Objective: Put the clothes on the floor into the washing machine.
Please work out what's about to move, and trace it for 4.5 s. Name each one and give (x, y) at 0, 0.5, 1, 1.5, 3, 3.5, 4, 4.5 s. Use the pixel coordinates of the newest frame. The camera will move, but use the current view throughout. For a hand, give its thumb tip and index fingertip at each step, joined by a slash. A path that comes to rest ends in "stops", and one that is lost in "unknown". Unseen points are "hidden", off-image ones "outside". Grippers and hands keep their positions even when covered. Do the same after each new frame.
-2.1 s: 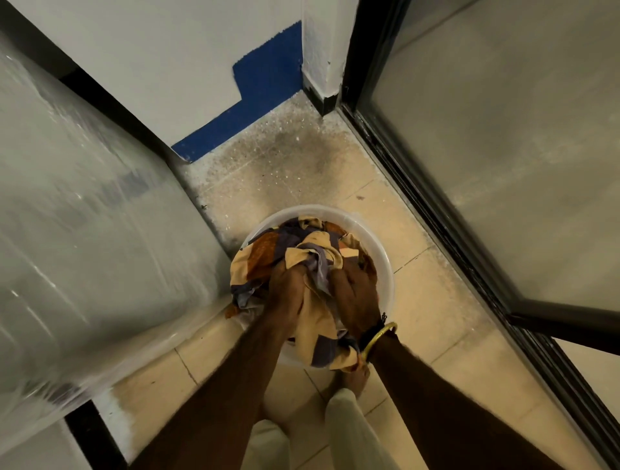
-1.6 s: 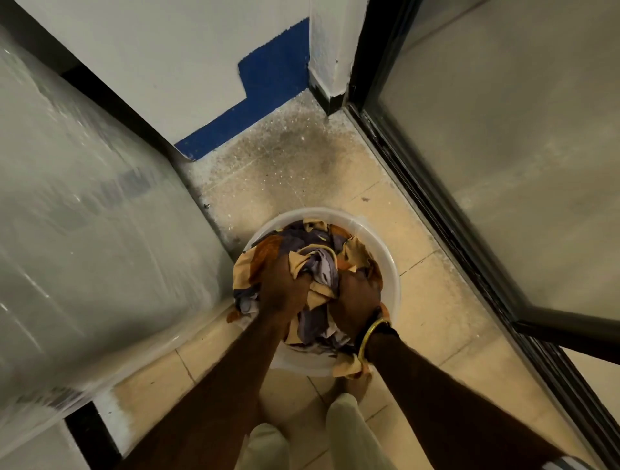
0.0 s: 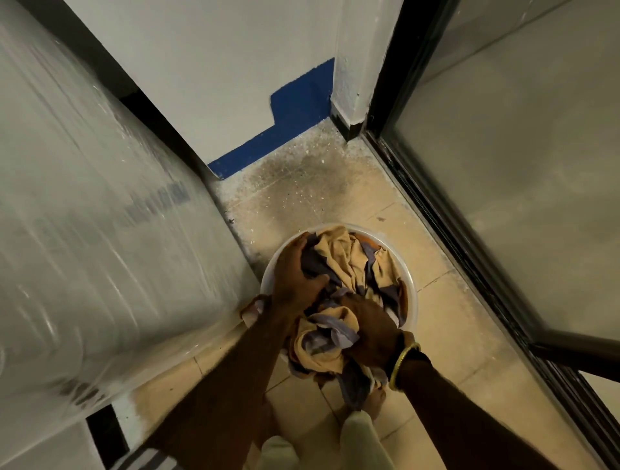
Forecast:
orange and purple patterned cloth: (334, 296) (338, 306) (342, 319) (342, 320) hidden hidden hidden hidden

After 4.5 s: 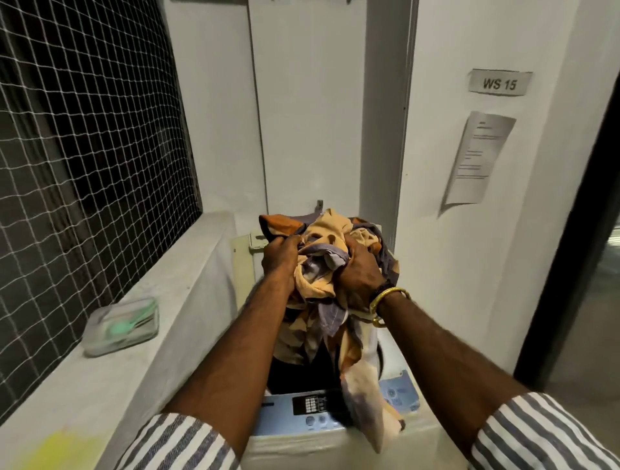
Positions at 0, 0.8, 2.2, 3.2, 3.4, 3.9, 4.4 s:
orange and purple patterned cloth: (327, 286) (320, 359) (323, 386) (315, 390) (320, 389) (324, 371) (301, 364)
left hand: (299, 237)/(300, 245) (298, 301)/(298, 315) (313, 308)/(300, 309) (307, 344)/(292, 339) (306, 337)/(288, 318) (321, 337)/(310, 319) (366, 341)/(354, 326)
right hand: (326, 259)/(335, 234) (318, 323)/(318, 310) (317, 327)/(318, 312) (320, 348)/(323, 343) (318, 340)/(319, 329) (322, 340)/(326, 322) (367, 349)/(366, 326)

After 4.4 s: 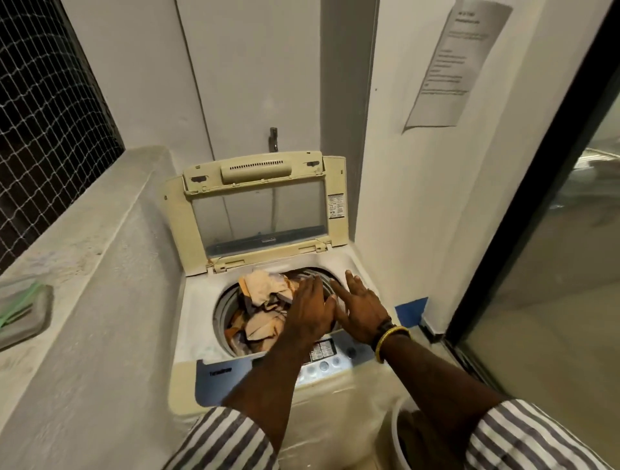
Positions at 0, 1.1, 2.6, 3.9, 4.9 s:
dark brown garment: (421, 441) (421, 441) (421, 441) (434, 448) (442, 455)
left hand: (332, 294)/(318, 277) (459, 345)/(441, 318) (472, 407)/(451, 398) (447, 433)/(412, 416) (444, 429)/(448, 419)
right hand: (333, 303)/(331, 277) (463, 348)/(466, 321) (472, 413)/(477, 407) (457, 465)/(442, 453) (454, 431)/(456, 400)

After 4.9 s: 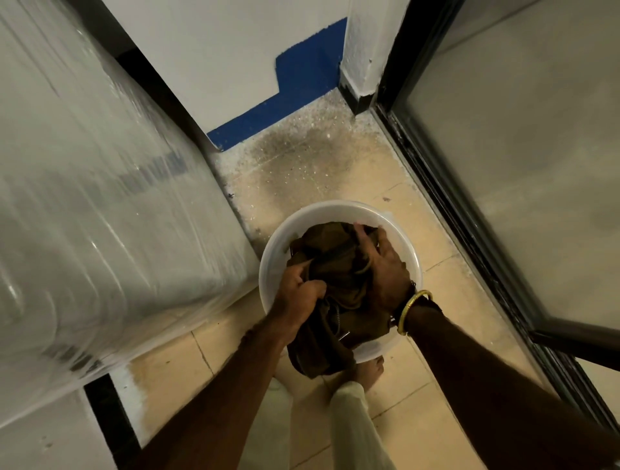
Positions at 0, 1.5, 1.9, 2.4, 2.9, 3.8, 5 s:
dark brown garment: (334, 291) (343, 279) (344, 282) (364, 320) (430, 409) hidden hidden
left hand: (325, 286)/(333, 270) (309, 267)/(309, 254) (302, 286)/(307, 261) (290, 432)/(296, 316) unknown
right hand: (348, 273)/(359, 224) (375, 333)/(367, 314) (382, 369)/(376, 333) outside unknown

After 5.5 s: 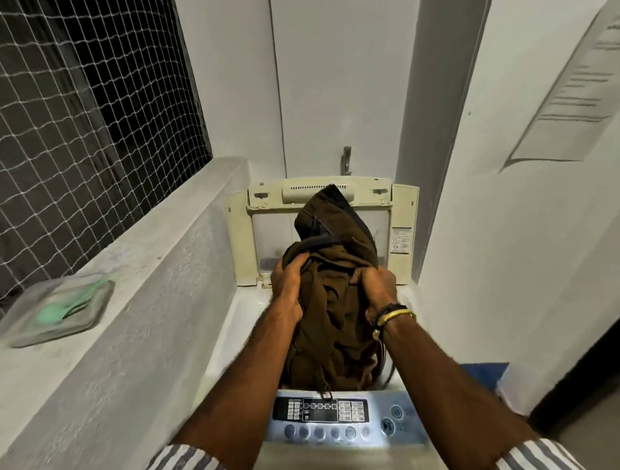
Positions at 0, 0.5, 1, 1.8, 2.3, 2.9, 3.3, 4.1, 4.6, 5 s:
dark brown garment: (332, 291) (332, 309) (308, 313) (319, 335) (325, 344) (324, 341) (311, 328) (310, 331) (310, 330) (313, 336)
left hand: (308, 251)/(300, 253) (318, 288)/(284, 279) (322, 354)/(309, 314) (317, 366)/(309, 346) (309, 353)/(308, 359) (322, 362)/(315, 356) (304, 317)/(288, 309) (307, 326)/(300, 314) (303, 328)/(300, 317) (313, 333)/(299, 306)
right hand: (353, 283)/(352, 275) (347, 306)/(358, 301) (326, 333)/(321, 300) (309, 365)/(320, 342) (327, 361)/(326, 354) (319, 358)/(328, 358) (331, 316)/(338, 321) (329, 286)/(330, 291) (331, 300)/(334, 306) (323, 323)/(330, 319)

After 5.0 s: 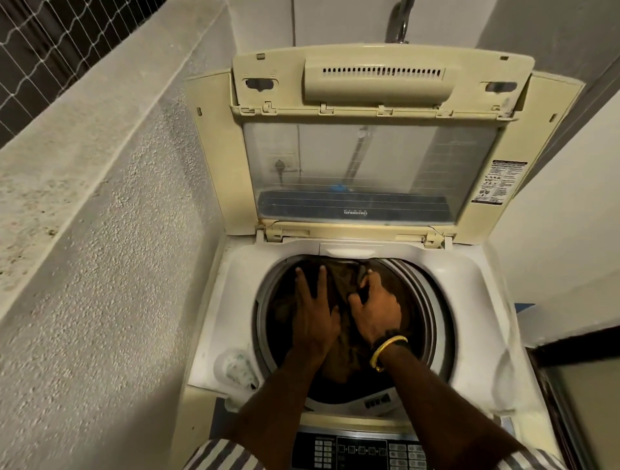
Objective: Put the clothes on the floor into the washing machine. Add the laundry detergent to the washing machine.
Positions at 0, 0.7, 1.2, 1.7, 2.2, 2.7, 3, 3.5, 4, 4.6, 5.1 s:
white detergent drawer: (349, 250) (349, 250) (349, 250) (349, 250) (347, 251) (351, 256) (352, 255) (350, 261) stops
left hand: (338, 305)/(319, 267) (350, 359)/(340, 298) (350, 311)/(339, 284) (337, 263)/(338, 260) (337, 260)/(341, 260) (318, 262)/(322, 264) (331, 251)/(326, 258) (331, 267)/(328, 270) (319, 278)/(318, 282) (307, 311)/(285, 277) (295, 367)/(246, 322)
right hand: (353, 295)/(364, 290) (346, 313)/(354, 288) (357, 297)/(363, 280) (355, 264)/(354, 259) (353, 263)/(355, 259) (380, 265)/(375, 263) (375, 255)/(376, 260) (375, 272)/(374, 271) (373, 281)/(382, 279) (330, 297)/(340, 267) (298, 340)/(296, 290)

